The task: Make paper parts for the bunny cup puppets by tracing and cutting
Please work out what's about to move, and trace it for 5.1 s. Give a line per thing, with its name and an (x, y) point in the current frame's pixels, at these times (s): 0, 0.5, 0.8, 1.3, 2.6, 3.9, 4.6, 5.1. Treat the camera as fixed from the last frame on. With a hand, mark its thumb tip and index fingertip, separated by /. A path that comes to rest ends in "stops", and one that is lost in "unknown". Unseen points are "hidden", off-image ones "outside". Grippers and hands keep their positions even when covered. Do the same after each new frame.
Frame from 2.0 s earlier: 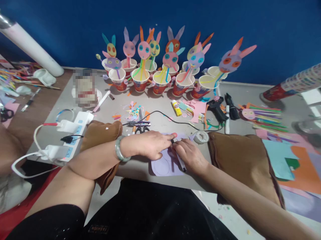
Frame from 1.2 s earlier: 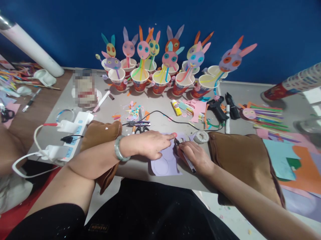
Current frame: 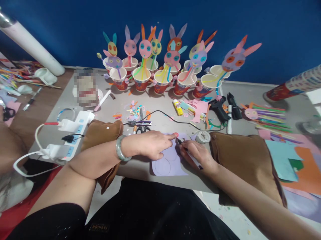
clear pen with black grip: (190, 154) (195, 129) (189, 121) (188, 127) (190, 133) (192, 131) stops
left hand: (161, 154)/(163, 151) (161, 154)/(165, 150) (160, 152)/(163, 150) (161, 152)/(164, 150) (158, 154)/(163, 148) (157, 153)/(162, 149) (159, 152)/(161, 149) (166, 143)/(181, 136)
right hand: (181, 148)/(180, 151) (184, 127)/(188, 136) (176, 123)/(182, 132) (177, 132)/(176, 131) (179, 138)/(178, 134) (179, 136)/(179, 131) stops

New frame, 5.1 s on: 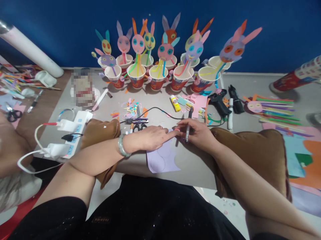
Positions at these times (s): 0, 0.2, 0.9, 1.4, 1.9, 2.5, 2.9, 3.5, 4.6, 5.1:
clear pen with black grip: (189, 125) (189, 125) (197, 126) (193, 128) (190, 132) (190, 132) (191, 135) (191, 135) (224, 132) (216, 126)
right hand: (175, 132)/(176, 125) (177, 133)/(178, 125) (185, 130)/(185, 122) (178, 135)/(178, 129) (177, 134)/(177, 128) (178, 133)/(178, 129) (179, 135)/(178, 130) (179, 135)/(178, 131) (213, 128)/(206, 119) (206, 121)/(194, 118)

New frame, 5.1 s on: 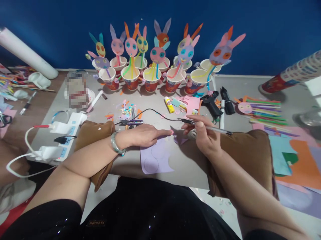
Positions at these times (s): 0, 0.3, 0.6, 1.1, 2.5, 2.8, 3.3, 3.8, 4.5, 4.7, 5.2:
clear pen with black grip: (206, 127) (208, 145) (188, 153) (180, 152) (188, 145) (191, 142) (190, 141) (190, 144) (190, 143) (189, 144) (205, 136)
right hand: (196, 122)/(186, 119) (190, 138)/(185, 137) (178, 145)/(178, 149) (172, 144)/(175, 149) (179, 140)/(180, 144) (180, 138)/(181, 141) (180, 137)/(181, 141) (179, 139)/(182, 144) (180, 139)/(181, 142) (178, 140)/(179, 144) (186, 135)/(188, 135)

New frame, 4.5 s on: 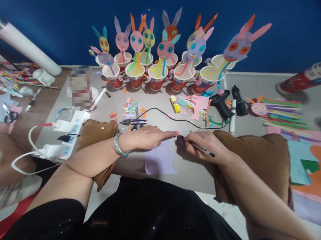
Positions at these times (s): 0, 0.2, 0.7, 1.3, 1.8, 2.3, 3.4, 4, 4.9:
clear pen with black grip: (197, 146) (196, 147) (216, 140) (177, 115) (168, 120) (173, 114) (191, 117) (185, 131) (224, 113)
left hand: (160, 138)/(177, 133) (160, 138)/(177, 133) (164, 142)/(177, 133) (173, 157)/(175, 136) (173, 157)/(176, 137) (172, 156)/(175, 134) (170, 156)/(175, 133) (165, 148)/(173, 136) (160, 143)/(159, 131)
right hand: (186, 141)/(187, 145) (184, 142)/(185, 146) (193, 137)/(196, 138) (172, 122)/(176, 126) (167, 127)/(173, 130) (169, 122)/(173, 125) (180, 123)/(187, 129) (177, 136)/(172, 131) (222, 113)/(221, 103)

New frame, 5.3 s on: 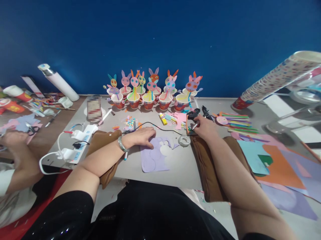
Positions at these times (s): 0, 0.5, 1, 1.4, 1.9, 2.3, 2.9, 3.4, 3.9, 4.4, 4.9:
clear pen with black grip: (195, 126) (193, 126) (193, 127) (193, 127) (192, 127) (192, 127) (192, 125) (172, 123) (177, 124) (175, 150) (175, 153)
lavender paper sheet with traced circles: (155, 155) (155, 155) (155, 155) (153, 155) (153, 149) (153, 147) (153, 148) (151, 148) (151, 144) (153, 140) (151, 139)
light blue paper scrap: hidden hidden hidden hidden hidden hidden hidden hidden (169, 119) (168, 143) (166, 148)
left hand: (153, 148)/(153, 139) (153, 147)/(154, 138) (154, 146)/(155, 138) (158, 146)/(158, 148) (159, 168)/(159, 158) (156, 173)/(157, 161) (152, 173)/(156, 161) (151, 166)/(156, 161) (152, 167)/(156, 158) (160, 166)/(156, 149) (164, 171)/(159, 154)
right hand: (195, 125)/(194, 120) (194, 126)/(191, 120) (193, 127)/(191, 121) (192, 127)/(190, 122) (192, 127)/(190, 122) (192, 127)/(190, 122) (189, 123)/(190, 119) (171, 121)/(170, 117) (173, 121)/(171, 120) (173, 148)/(169, 149) (172, 153)/(168, 153)

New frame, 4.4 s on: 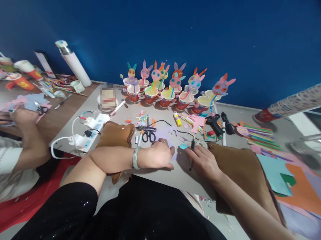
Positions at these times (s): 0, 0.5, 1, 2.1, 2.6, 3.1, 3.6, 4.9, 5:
clear pen with black grip: (192, 154) (190, 157) (193, 163) (191, 158) (199, 164) (228, 142) (220, 140) (198, 154) (197, 153)
light blue paper scrap: (184, 146) (180, 151) (181, 153) (181, 152) (184, 156) hidden hidden (153, 123) (153, 123)
left hand: (173, 169)/(169, 149) (176, 174)/(172, 155) (175, 179)/(176, 161) (176, 168)/(174, 156) (180, 157)/(180, 157) (155, 123)/(159, 125) (151, 124)/(151, 127) (177, 167)/(181, 156) (177, 168)/(180, 156)
right hand: (189, 151)/(184, 152) (187, 156)/(182, 156) (191, 164)/(183, 162) (190, 156)/(185, 157) (188, 161)/(184, 160) (223, 140)/(224, 137) (220, 138)/(221, 137) (186, 152)/(191, 153) (187, 153)/(190, 153)

